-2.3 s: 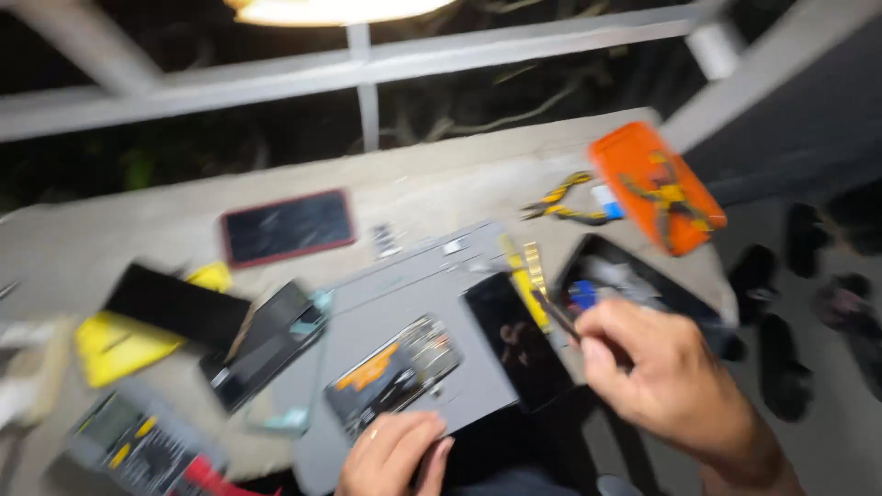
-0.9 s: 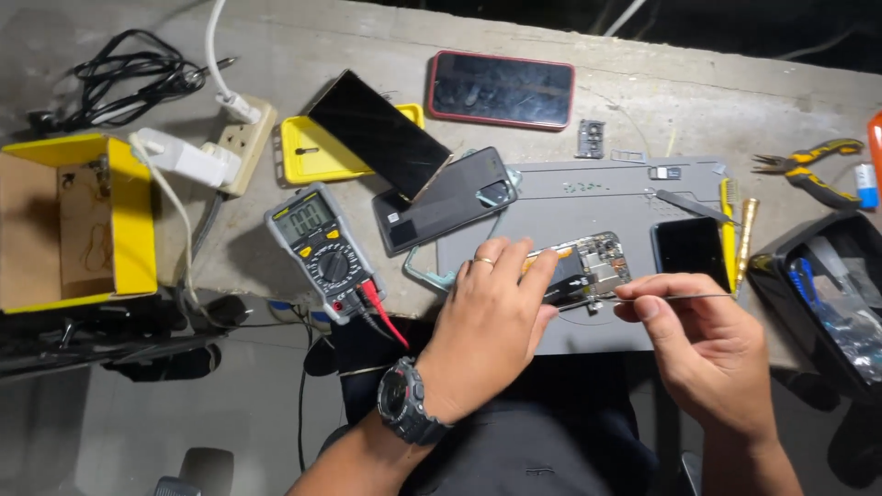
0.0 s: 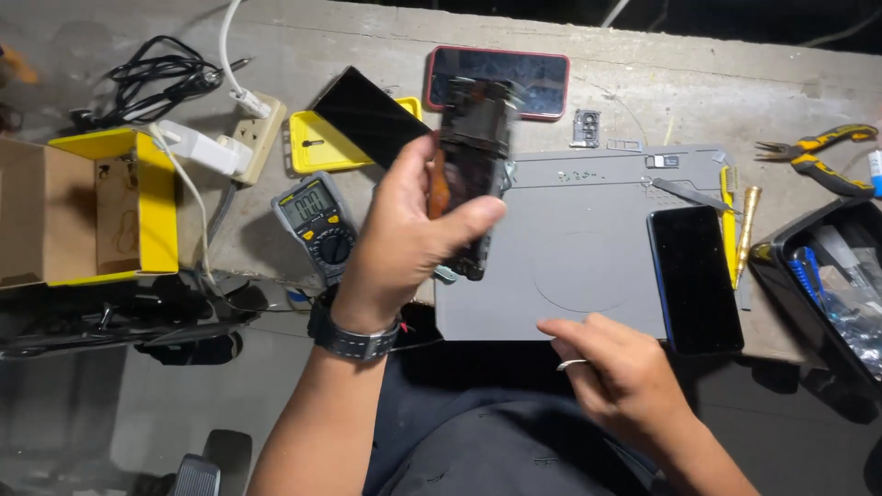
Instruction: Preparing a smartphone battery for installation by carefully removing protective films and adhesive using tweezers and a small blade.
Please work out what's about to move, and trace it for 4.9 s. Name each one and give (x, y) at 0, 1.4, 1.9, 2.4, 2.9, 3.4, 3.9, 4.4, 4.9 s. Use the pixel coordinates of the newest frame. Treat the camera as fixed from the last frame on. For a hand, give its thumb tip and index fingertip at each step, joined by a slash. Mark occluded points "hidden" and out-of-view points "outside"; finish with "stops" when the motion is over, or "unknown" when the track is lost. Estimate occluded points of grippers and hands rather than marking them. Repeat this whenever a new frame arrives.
opened smartphone chassis: (471, 172) (516, 236) (508, 237) (510, 235) (510, 238) (505, 231) (502, 233) (502, 233) (510, 223)
black battery with orange pull tab: (462, 186) (531, 248) (522, 247) (524, 247) (524, 249) (520, 246) (516, 246) (514, 245) (521, 240)
curved metal tweezers: (576, 362) (638, 307) (594, 317) (602, 318) (607, 324) (590, 321) (584, 326) (589, 324) (564, 309)
left hand: (499, 207)/(478, 142) (517, 252)/(525, 232) (511, 250)/(515, 227) (505, 249)/(504, 225) (501, 251)/(499, 231) (504, 252)/(502, 237) (494, 250)/(493, 231) (500, 278)/(491, 228) (499, 260)/(493, 227)
right hand: (563, 343)/(545, 327) (618, 299)/(592, 291) (567, 312)/(564, 294) (568, 313)/(565, 294) (572, 312)/(568, 295) (555, 313)/(549, 296) (550, 319)/(545, 297) (556, 319)/(553, 292) (563, 313)/(548, 293)

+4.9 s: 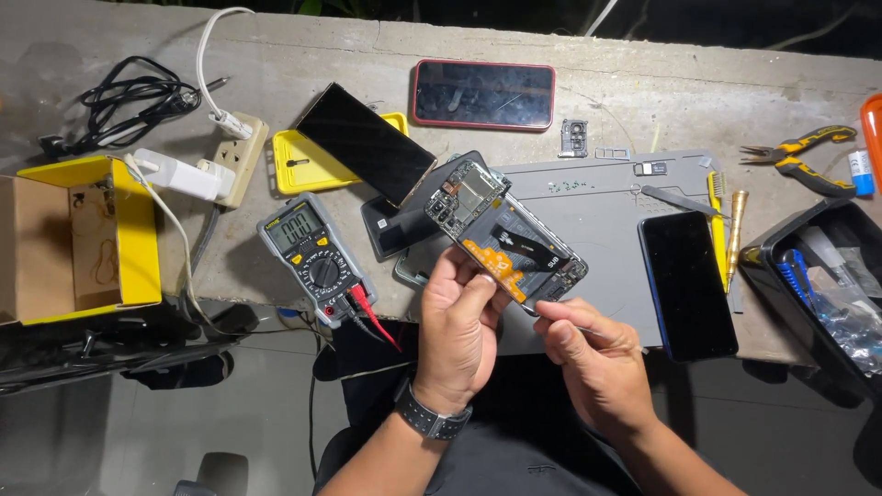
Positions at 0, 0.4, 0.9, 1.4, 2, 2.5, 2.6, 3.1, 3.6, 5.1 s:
opened smartphone chassis: (502, 234) (480, 239) (469, 244) (460, 243) (466, 250) (473, 251) (472, 251) (475, 249) (463, 249) (412, 229)
black battery with orange pull tab: (514, 252) (496, 251) (486, 253) (491, 256) (502, 266) (516, 255) (516, 254) (537, 251) (580, 239) (551, 261)
curved metal tweezers: (562, 328) (591, 268) (565, 268) (613, 273) stops
left hand: (494, 275)/(485, 243) (490, 274)/(470, 249) (484, 275)/(461, 251) (491, 290)/(474, 276) (502, 301)/(482, 285) (508, 298)/(486, 279) (509, 295)/(485, 279) (482, 295)/(467, 278) (467, 290)/(451, 274) (424, 255)/(406, 253)
right hand: (560, 327)/(545, 308) (596, 294)/(611, 311) (566, 299)/(579, 266) (535, 292)/(500, 275) (521, 311)/(526, 262) (552, 287)/(546, 258) (558, 283)/(550, 256) (568, 279)/(557, 256) (602, 263)/(614, 294) (564, 286)/(554, 283)

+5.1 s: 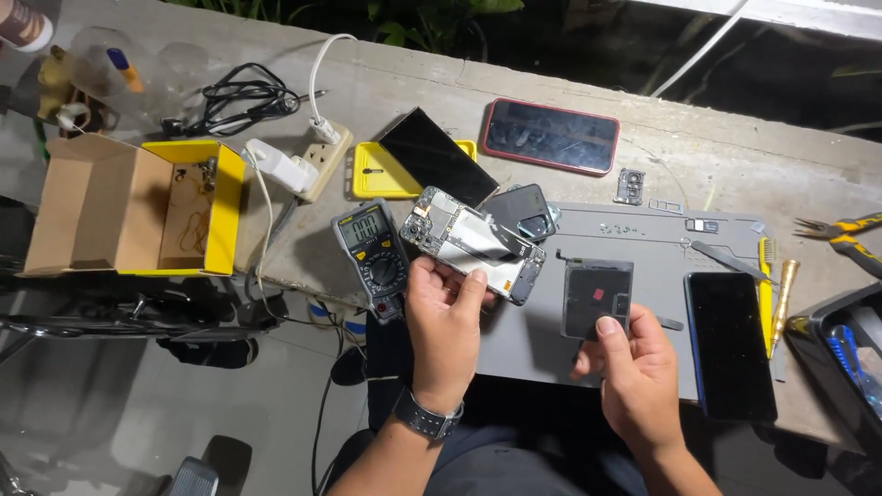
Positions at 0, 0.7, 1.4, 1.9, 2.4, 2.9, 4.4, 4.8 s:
opened smartphone chassis: (473, 247) (550, 148) (554, 142) (566, 141) stops
black battery with orange pull tab: (597, 298) (603, 299) (604, 297) (603, 297) (570, 330) (568, 343) (560, 351) (568, 375)
left hand: (480, 271)/(464, 267) (539, 167)/(547, 146) (534, 147)/(533, 141) (546, 157)/(552, 124) (556, 332)/(562, 324) (555, 346)/(551, 314) (539, 334)/(560, 350) (559, 351)/(580, 362)
right hand: (607, 323)/(597, 319) (613, 322)/(601, 315) (613, 321)/(599, 311) (612, 320)/(598, 311) (598, 351)/(574, 332) (594, 363)/(587, 334) (603, 346)/(602, 330) (613, 337)/(610, 317)

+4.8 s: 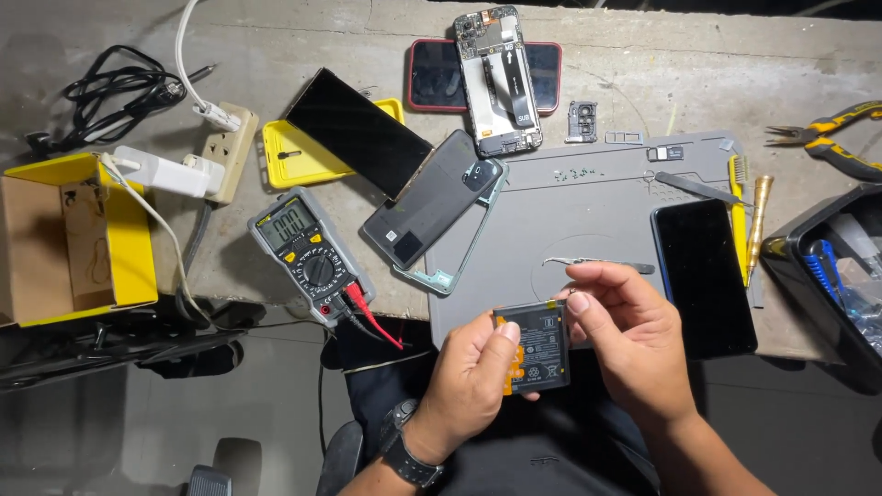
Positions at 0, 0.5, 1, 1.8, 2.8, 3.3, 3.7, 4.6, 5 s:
left hand: (516, 325)/(543, 329) (505, 322)/(544, 323) (509, 330)/(533, 343) (512, 338)/(534, 338) (507, 329)/(518, 351) (508, 328)/(532, 336) (506, 328)/(502, 359) (504, 326)/(497, 360) (505, 326)/(491, 360)
right hand: (573, 298)/(569, 275) (572, 306)/(562, 293) (569, 307)/(559, 295) (568, 316)/(569, 297) (563, 314)/(565, 301) (562, 314)/(562, 299) stops

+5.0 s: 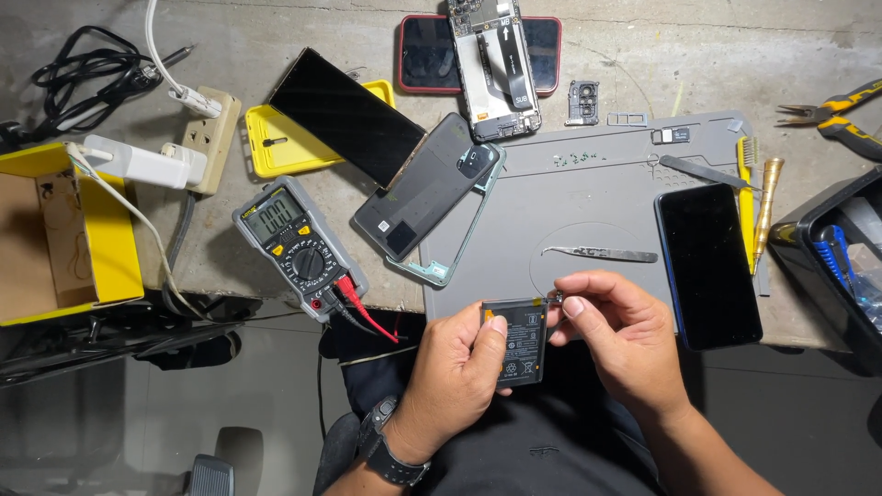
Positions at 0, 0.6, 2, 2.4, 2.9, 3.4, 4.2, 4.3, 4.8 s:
black battery with orange pull tab: (513, 343) (515, 344) (517, 333) (519, 356) (512, 362) (512, 362) (510, 355) (510, 356) (511, 337)
left hand: (502, 320)/(489, 355) (503, 321)/(500, 353) (527, 345)/(539, 325) (519, 330)/(518, 338) (513, 318)/(512, 333) (508, 313)/(507, 331) (510, 313)/(510, 332) (508, 313)/(509, 332) (516, 327)/(517, 322)
right hand: (567, 302)/(559, 287) (564, 303)/(557, 289) (548, 329)/(552, 306) (530, 341)/(536, 318) (523, 350)/(533, 319) (521, 355)/(532, 314) (528, 345)/(534, 315) (528, 344)/(535, 315) (535, 332)/(549, 300)

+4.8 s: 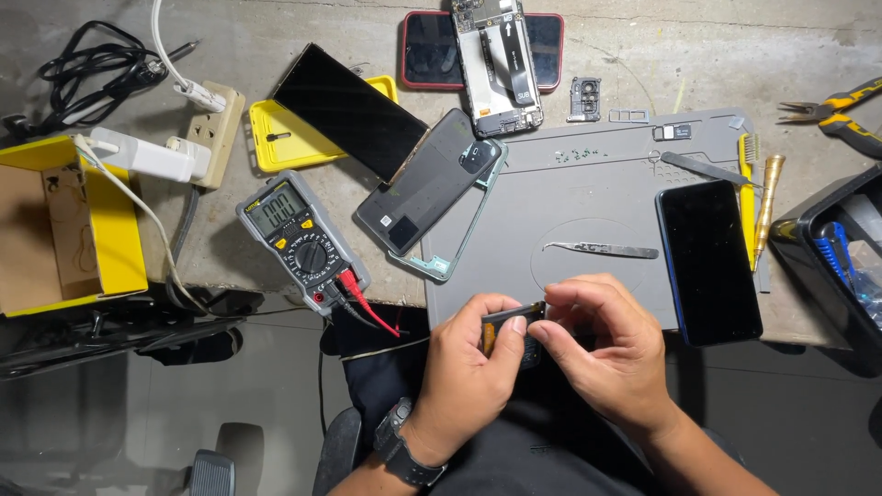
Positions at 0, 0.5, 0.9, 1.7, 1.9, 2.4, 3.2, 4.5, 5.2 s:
black battery with orange pull tab: (513, 331) (519, 333) (520, 327) (521, 330) (521, 330) (522, 331) (523, 331) (519, 290) (546, 276)
curved metal tweezers: (601, 249) (601, 249) (601, 249) (601, 249) (601, 249) (601, 249) (601, 249) (588, 248) (597, 215)
left hand: (517, 321)/(518, 316) (524, 321)/(525, 317) (525, 314)/(524, 307) (529, 304)/(532, 298) (528, 302)/(530, 298) (530, 302)/(529, 300) (528, 302)/(527, 300) (523, 290)/(525, 271) (547, 263)/(567, 236)
right hand: (536, 326)/(551, 294) (566, 305)/(558, 294) (566, 311)/(565, 296) (569, 310)/(569, 296) (569, 308)/(570, 298) (569, 306)/(570, 297) (571, 304)/(571, 297) (613, 262)/(610, 251) (602, 250)/(605, 237)

